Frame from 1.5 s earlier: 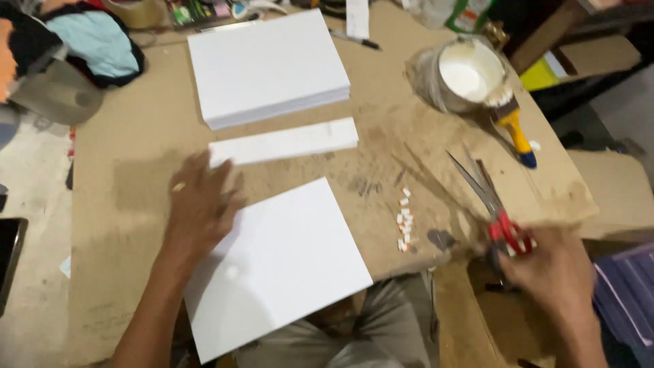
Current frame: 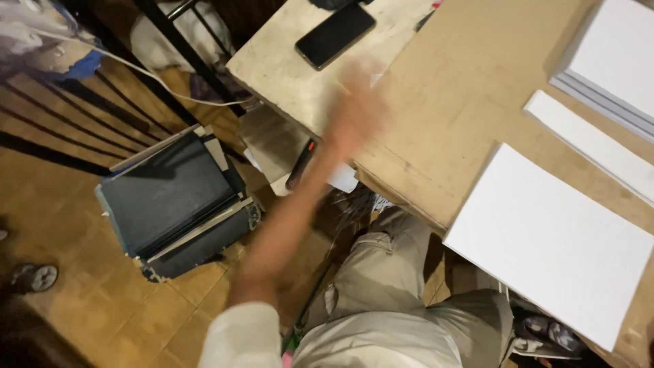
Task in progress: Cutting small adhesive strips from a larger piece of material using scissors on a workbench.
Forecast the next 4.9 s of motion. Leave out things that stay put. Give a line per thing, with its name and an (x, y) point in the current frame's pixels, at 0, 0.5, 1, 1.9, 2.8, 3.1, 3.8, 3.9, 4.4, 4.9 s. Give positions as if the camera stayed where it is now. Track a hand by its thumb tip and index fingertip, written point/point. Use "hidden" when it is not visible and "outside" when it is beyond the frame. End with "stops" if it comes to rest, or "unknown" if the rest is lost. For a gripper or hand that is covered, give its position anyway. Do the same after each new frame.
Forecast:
black and orange utility knife: (300, 165) (300, 165) (314, 159) (410, 255) (418, 259) (419, 259) (404, 252) (380, 237) (299, 162) (262, 147)
worn beige board: (274, 145) (274, 145) (274, 145) (274, 145) (280, 138) (270, 136) (305, 196) (304, 211) (298, 279) (242, 288)
left hand: (357, 95)/(371, 85) (263, 70)/(251, 52) (318, 173)/(312, 165) (271, 174)/(257, 180) (289, 173)/(263, 163) (276, 165)/(266, 170) (282, 216)/(289, 215) (274, 240)/(280, 240) (243, 295)/(239, 300) unknown

